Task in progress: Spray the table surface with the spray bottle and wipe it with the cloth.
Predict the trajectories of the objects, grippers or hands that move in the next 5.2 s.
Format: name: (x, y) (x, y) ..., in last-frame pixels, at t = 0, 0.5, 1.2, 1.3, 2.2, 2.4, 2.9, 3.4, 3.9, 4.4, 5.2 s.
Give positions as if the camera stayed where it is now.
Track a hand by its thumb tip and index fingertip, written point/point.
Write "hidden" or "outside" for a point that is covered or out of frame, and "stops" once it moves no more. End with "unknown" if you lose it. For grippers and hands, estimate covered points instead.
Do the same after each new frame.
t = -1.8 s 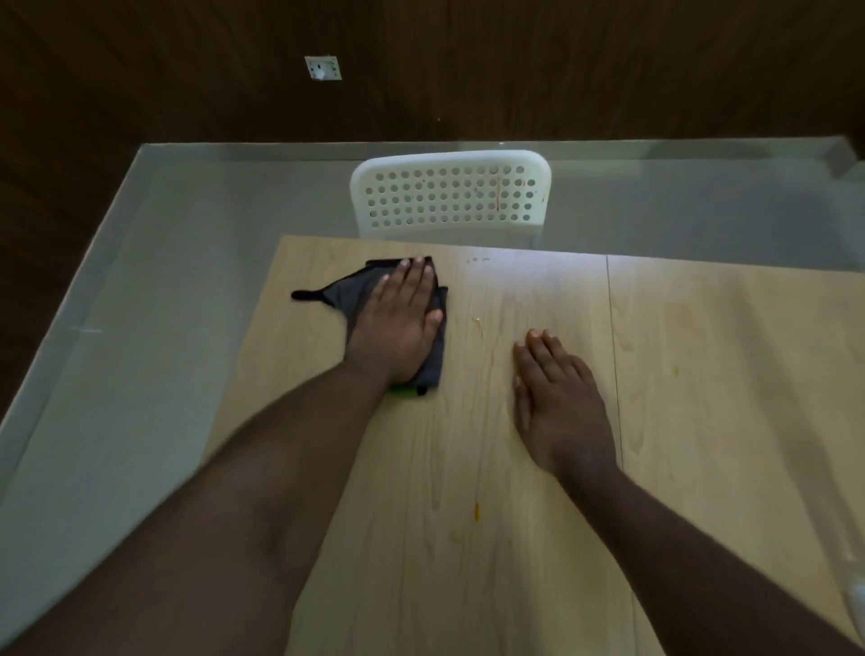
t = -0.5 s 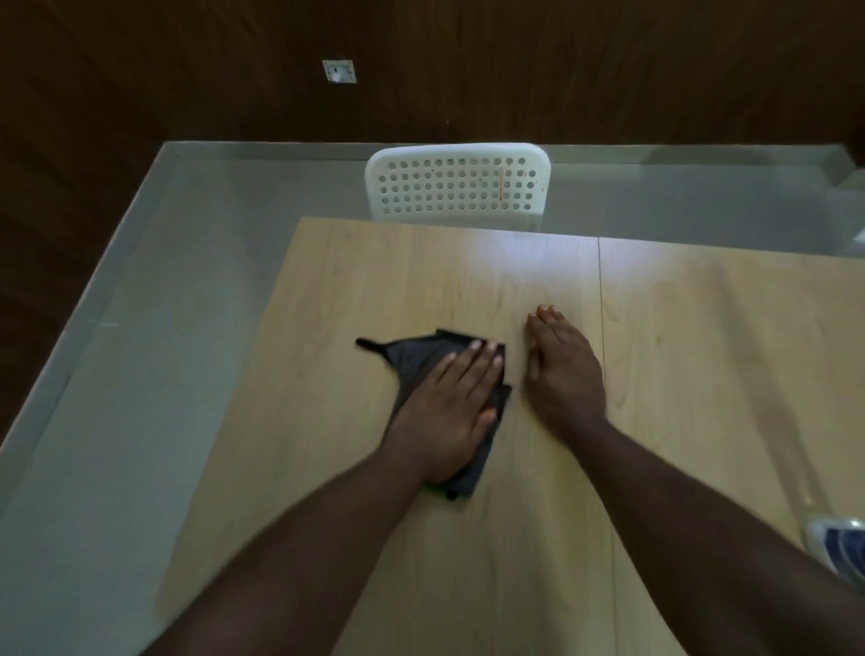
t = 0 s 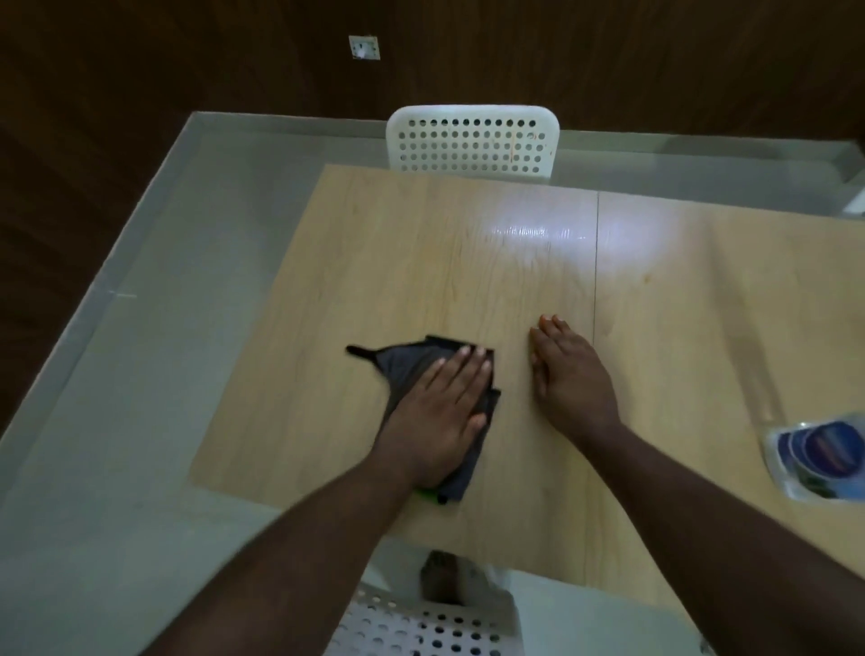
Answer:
dark grey cloth: (435, 410) (439, 470) (438, 387) (422, 338) (505, 218) (499, 255) (515, 251) (542, 252) (553, 243) (533, 279) (443, 495)
left hand: (480, 411)/(480, 359) (487, 469)/(482, 412) (481, 386)/(479, 337) (463, 334)/(455, 293) (546, 211)/(537, 179) (537, 258)/(543, 220) (556, 253)/(560, 217) (583, 252)/(587, 216) (595, 241)/(596, 207) (579, 276)/(576, 239) (493, 494)/(489, 436)
right hand: (537, 356)/(536, 329) (542, 369)/(541, 340) (554, 348)/(547, 323) (573, 307)/(571, 284) (582, 277)/(580, 255) (584, 275)/(582, 252) (586, 277)/(587, 253) (595, 276)/(603, 252) (603, 277)/(616, 248) (606, 273)/(612, 250) (604, 414)/(606, 372)

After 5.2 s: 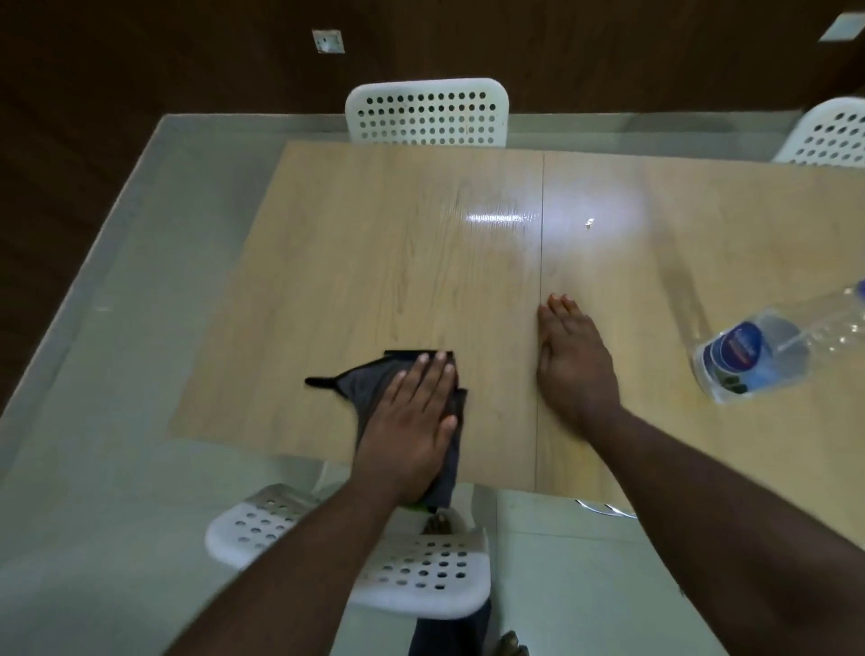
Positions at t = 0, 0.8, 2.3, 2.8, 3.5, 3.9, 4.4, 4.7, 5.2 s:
dark grey cloth: (403, 419) (438, 358) (479, 329) (378, 384) (342, 389) (440, 336) (461, 394) (465, 391) (455, 380)
left hand: (448, 415)/(443, 365) (487, 345)/(476, 302) (529, 324)/(518, 282) (419, 373)/(401, 334) (389, 374)/(373, 336) (485, 326)/(471, 284) (512, 387)/(500, 338) (519, 388)/(510, 339) (535, 408)/(525, 350)
right hand: (547, 340)/(548, 303) (546, 338)/(550, 299) (558, 330)/(557, 300) (552, 335)/(555, 305) (550, 337)/(553, 304) (550, 335)/(556, 301) (548, 336)/(554, 302) (549, 334)/(554, 302) (591, 405)/(588, 372)

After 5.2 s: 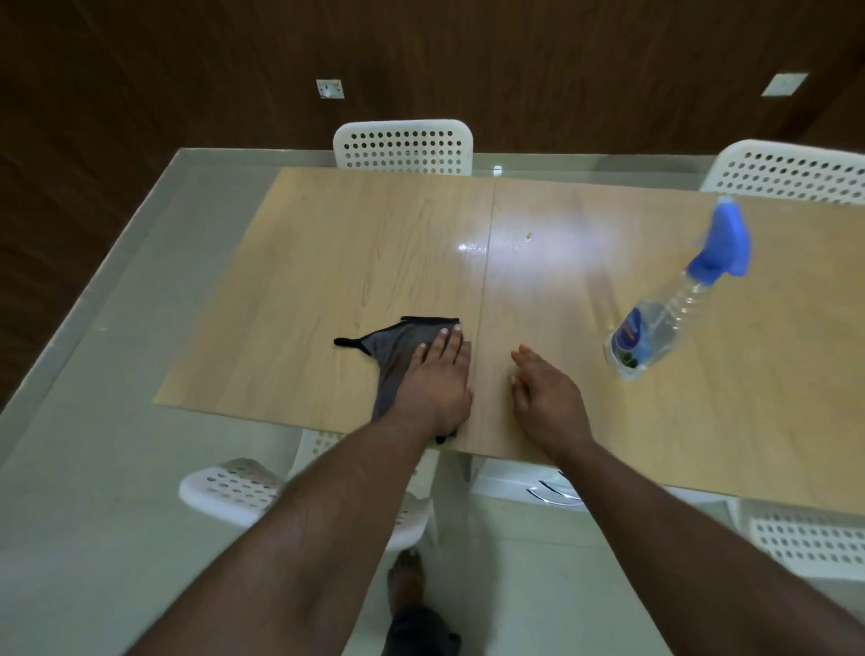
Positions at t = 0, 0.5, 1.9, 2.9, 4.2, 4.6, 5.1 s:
clear spray bottle with blue nozzle: (676, 300) (676, 300) (562, 237) (743, 286) (781, 603) (647, 532) (588, 406)
left hand: (469, 382)/(464, 334) (535, 399)/(529, 343) (542, 265)/(519, 211) (650, 287)/(640, 225) (668, 470)/(630, 402) (548, 441)/(508, 372) (533, 368)/(493, 302)
right hand: (514, 377)/(514, 352) (660, 377)/(668, 373) (530, 180)/(533, 183) (734, 214)/(730, 223) (722, 492)/(726, 510) (570, 451)/(579, 453) (531, 330)/(537, 343)

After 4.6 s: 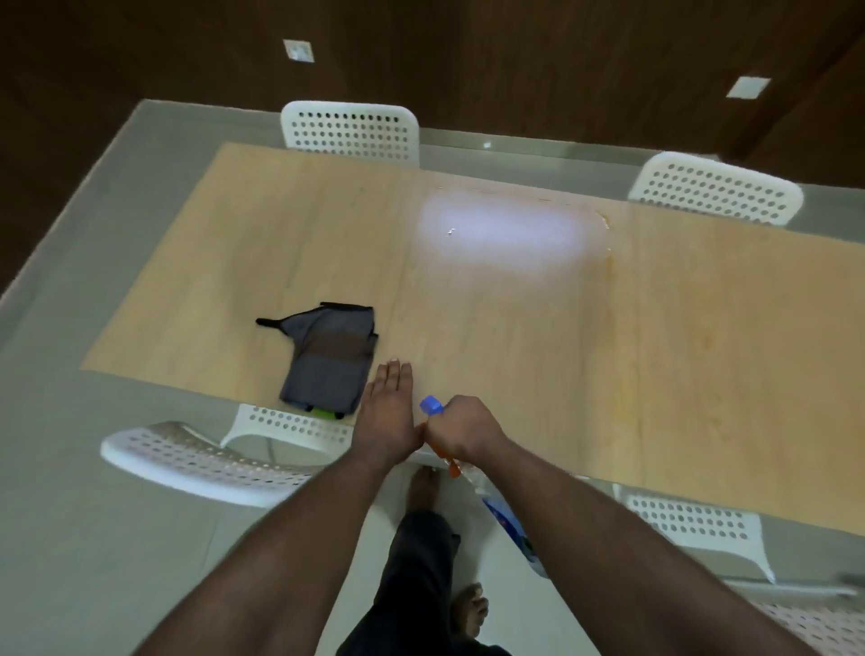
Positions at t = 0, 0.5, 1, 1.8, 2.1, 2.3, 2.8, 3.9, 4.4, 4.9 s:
dark grey cloth: (328, 357) (328, 357) (328, 357) (328, 357) (328, 357) (328, 357) (328, 357) (328, 357) (345, 368) (345, 373)
clear spray bottle with blue nozzle: (489, 498) (464, 386) (493, 276) (534, 354) (534, 408) (581, 435) (580, 480) (552, 345) (377, 215) (299, 211)
left hand: (427, 420)/(400, 359) (424, 356)/(396, 294) (469, 297)/(445, 239) (499, 350)/(467, 284) (490, 389)/(447, 319) (509, 412)/(471, 336) (518, 427)/(487, 354) (487, 334)/(471, 280) (353, 323)/(338, 292) (336, 335)/(319, 310)
right hand: (430, 430)/(440, 432) (420, 324)/(426, 335) (465, 224)/(466, 232) (501, 294)/(502, 304) (502, 342)/(500, 350) (563, 366)/(556, 370) (549, 409)/(542, 416) (529, 288)/(525, 294) (369, 194)/(362, 184) (291, 203)/(277, 186)

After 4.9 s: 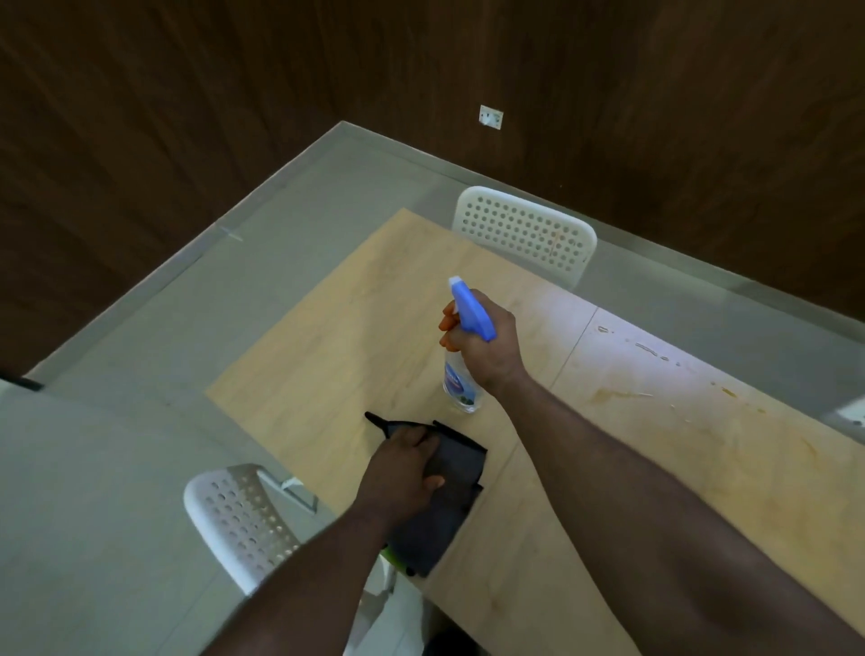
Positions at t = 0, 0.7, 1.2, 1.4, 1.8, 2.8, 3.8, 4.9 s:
dark grey cloth: (428, 487) (422, 486) (472, 488) (497, 465) (456, 500) (520, 426) (569, 336) (571, 339)
left hand: (442, 476)/(434, 433) (449, 487)/(458, 449) (519, 502)/(519, 456) (549, 489)/(536, 438) (508, 521)/(493, 469) (571, 429)/(563, 389) (622, 329)/(611, 300) (619, 335)/(610, 306)
right hand: (460, 343)/(453, 322) (513, 450)/(521, 408) (588, 499)/(590, 460) (586, 504)/(589, 466) (579, 507)/(586, 468) (641, 422)/(644, 395) (646, 413)/(658, 387) (654, 414)/(667, 390)

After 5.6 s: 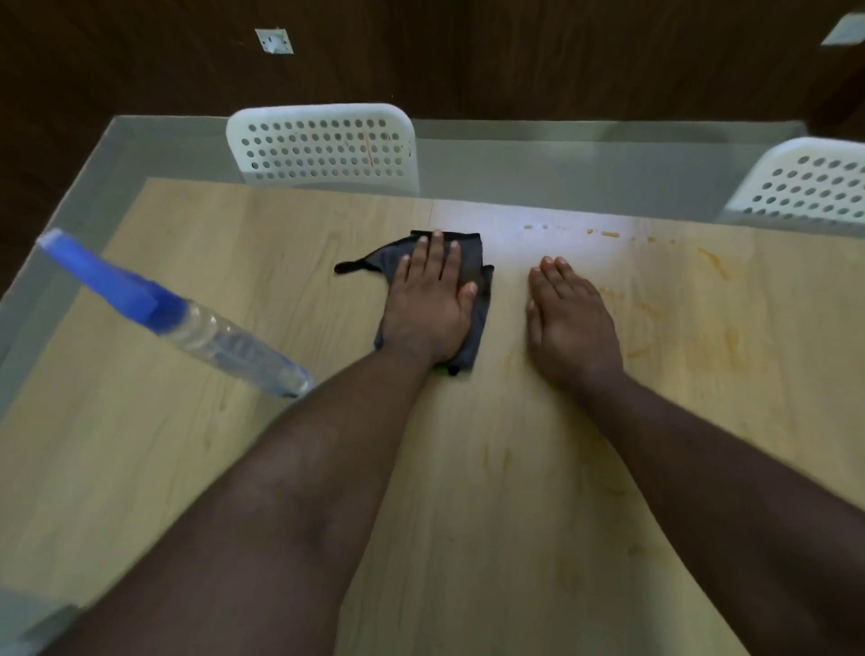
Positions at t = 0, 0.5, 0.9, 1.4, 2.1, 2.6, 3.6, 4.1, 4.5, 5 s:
dark grey cloth: (431, 296) (389, 563) (404, 616) (444, 462) (454, 327) (501, 293) (534, 279) (498, 317) (475, 495) (516, 571)
left hand: (465, 281)/(446, 244) (432, 548)/(409, 477) (451, 606)/(423, 526) (483, 450)/(456, 394) (488, 313)/(462, 274) (538, 283)/(524, 239) (573, 268)/(553, 227) (537, 306)/(514, 263) (519, 492)/(503, 424) (567, 566)/(545, 488)
right hand: (535, 302)/(540, 268) (550, 483)/(545, 426) (552, 500)/(545, 447) (550, 483)/(544, 432) (609, 343)/(609, 310) (615, 331)/(614, 298) (618, 329)/(614, 295) (618, 327)/(618, 292) (617, 403)/(613, 368) (631, 521)/(623, 473)

